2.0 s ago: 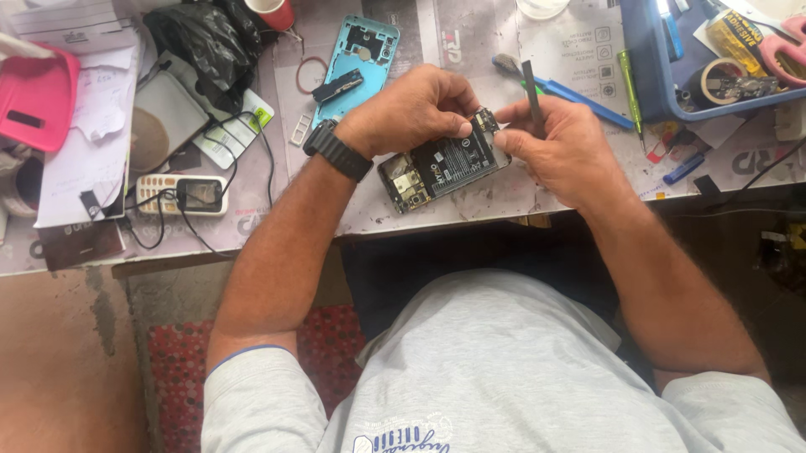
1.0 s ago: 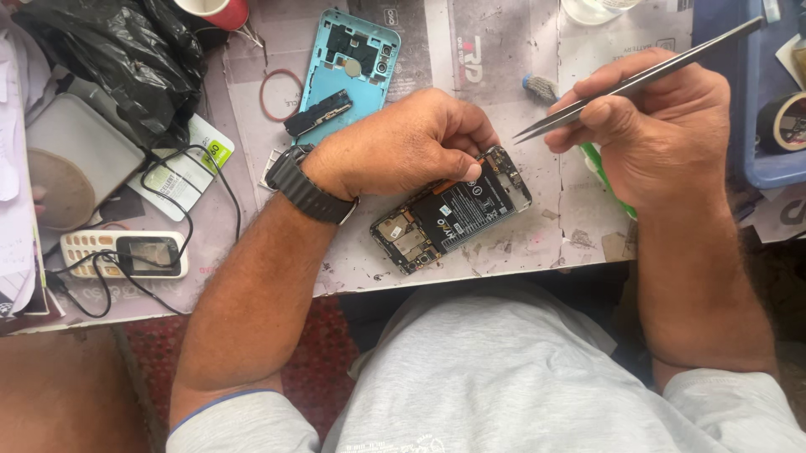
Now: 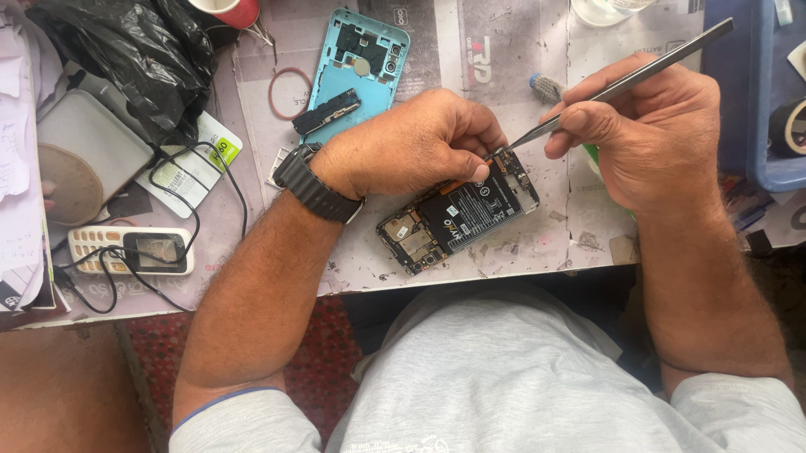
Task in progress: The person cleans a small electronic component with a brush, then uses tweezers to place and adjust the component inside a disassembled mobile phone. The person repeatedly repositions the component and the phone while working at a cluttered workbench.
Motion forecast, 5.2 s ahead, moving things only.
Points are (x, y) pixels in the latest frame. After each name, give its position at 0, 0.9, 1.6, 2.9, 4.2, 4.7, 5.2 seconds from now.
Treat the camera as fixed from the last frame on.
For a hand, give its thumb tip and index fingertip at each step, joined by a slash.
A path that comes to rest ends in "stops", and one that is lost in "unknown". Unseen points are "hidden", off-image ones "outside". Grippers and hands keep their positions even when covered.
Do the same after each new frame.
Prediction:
metal tweezers: (617, 87) (625, 86) (620, 86) (622, 85) (618, 90) (617, 91) (676, 71)
left hand: (487, 173)/(507, 156) (487, 172)/(505, 158) (485, 167)/(503, 157) (485, 168)/(505, 161) (503, 148)/(501, 159) stops
right hand: (574, 110)/(573, 106) (577, 111)/(577, 102) (577, 109)/(575, 98) (574, 109)/(573, 100) (566, 114)/(571, 104) (566, 114)/(572, 104) (646, 81)/(620, 98)

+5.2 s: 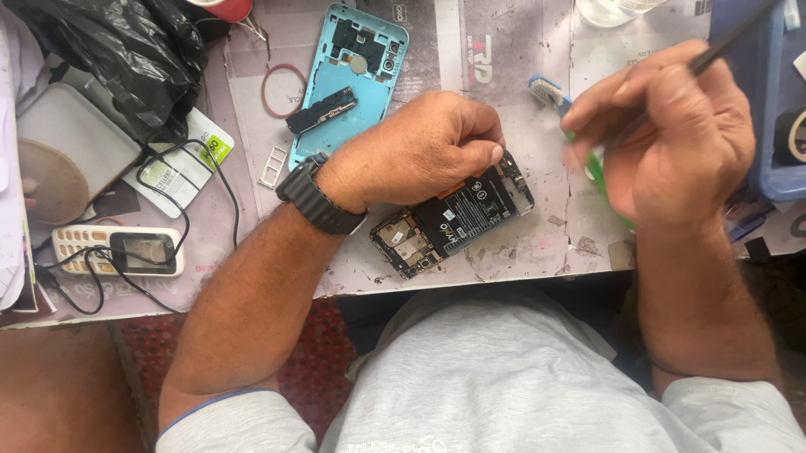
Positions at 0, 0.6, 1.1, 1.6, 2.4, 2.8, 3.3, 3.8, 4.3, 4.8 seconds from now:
metal tweezers: (680, 76) (551, 112) (560, 108) (564, 112) (569, 108) (668, 123) (596, 251) (580, 236) (576, 231) (575, 230)
small circuit board: (509, 167) (507, 149) (509, 151) stops
left hand: (498, 151)/(495, 164) (491, 137)/(492, 143) (499, 139)/(496, 148) (504, 140)/(497, 155) (504, 134)/(499, 141) stops
right hand: (649, 85)/(623, 102) (512, 164)/(510, 137) (517, 165)/(514, 138) (515, 167)/(513, 140) (520, 156)/(520, 139) (660, 130)/(600, 133) (553, 214)/(580, 210) (541, 213)/(567, 209) stops

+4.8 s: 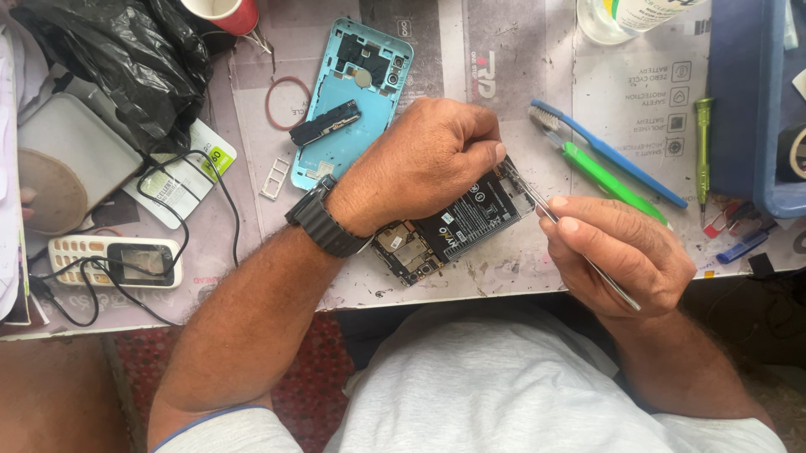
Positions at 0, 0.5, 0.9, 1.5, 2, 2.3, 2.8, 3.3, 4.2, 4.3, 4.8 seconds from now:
metal tweezers: (578, 244) (580, 242) (579, 243) (580, 243) (581, 244) (581, 244) (597, 257) (677, 212) (623, 193) (621, 196) (617, 213)
right hand: (544, 221)/(565, 222) (548, 220)/(570, 222) (548, 221)/(569, 222) (548, 220)/(570, 221) (547, 219)/(568, 221) (548, 223)/(569, 220) (556, 226)/(582, 226) (731, 223)/(691, 192) (572, 193)/(598, 174) (568, 193)/(590, 173) (565, 194)/(585, 179)

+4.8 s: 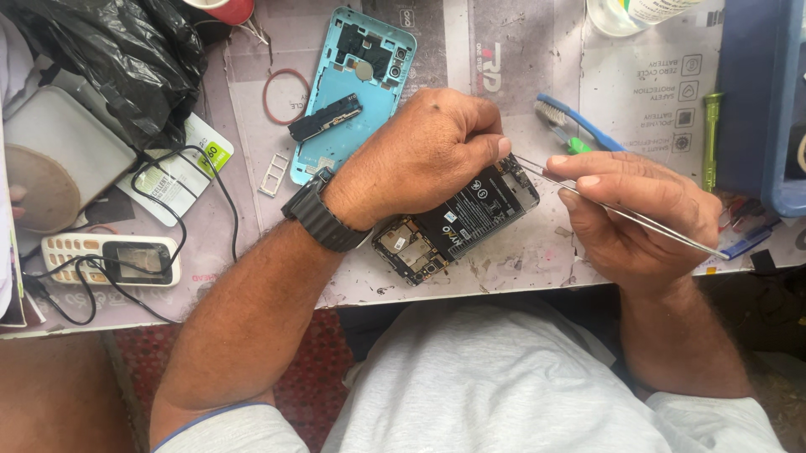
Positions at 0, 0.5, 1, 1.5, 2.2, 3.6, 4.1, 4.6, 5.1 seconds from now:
metal tweezers: (621, 210) (621, 211) (621, 209) (623, 212) (618, 213) (610, 214) (625, 209) (605, 194) (577, 236)
opened smartphone with exposed battery: (456, 218) (458, 217) (458, 217) (457, 218) (459, 216) (463, 217) (454, 221) (443, 203) (451, 218)
small circuit board: (511, 166) (514, 166) (514, 165) (513, 166) (512, 162) (513, 160) (509, 167) (489, 150) (504, 166)
left hand: (506, 144)/(499, 147) (510, 143)/(502, 146) (513, 142)/(504, 145) (511, 144)/(499, 148) (497, 134)/(494, 146) (492, 141)/(498, 144) (491, 141)/(482, 151) (472, 124)/(474, 123) (488, 132)/(484, 133)
right hand: (568, 190)/(590, 175) (565, 191)/(587, 175) (564, 189)/(583, 175) (565, 191)/(586, 175) (561, 192)/(580, 178) (555, 186)/(572, 177) (566, 180)/(594, 171) (556, 177)/(577, 171) (535, 205)/(560, 201)

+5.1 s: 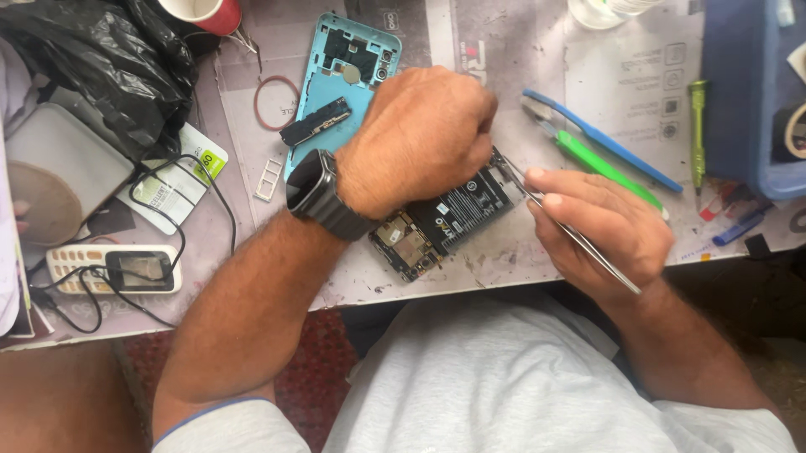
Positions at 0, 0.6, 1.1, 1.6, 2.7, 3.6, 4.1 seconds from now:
opened smartphone with exposed battery: (447, 215) (452, 224) (457, 222) stops

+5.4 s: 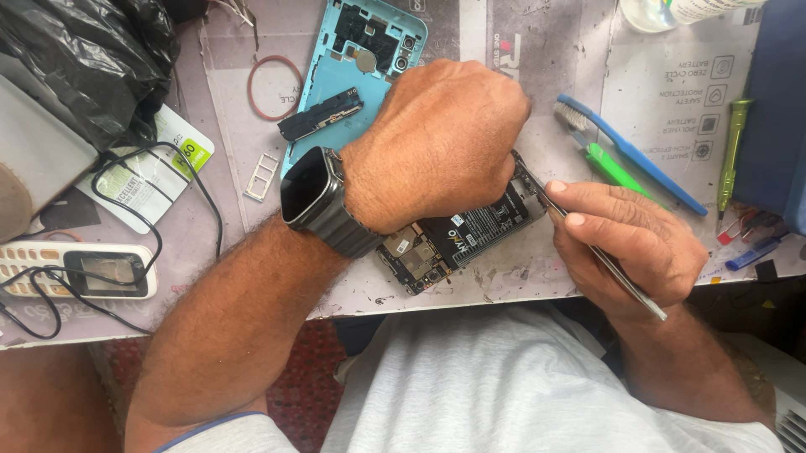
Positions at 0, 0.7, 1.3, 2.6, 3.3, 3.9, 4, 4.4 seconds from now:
right hand: (549, 209)/(580, 216) (548, 207)/(579, 212) (547, 205)/(574, 209) (555, 198)/(582, 199) stops

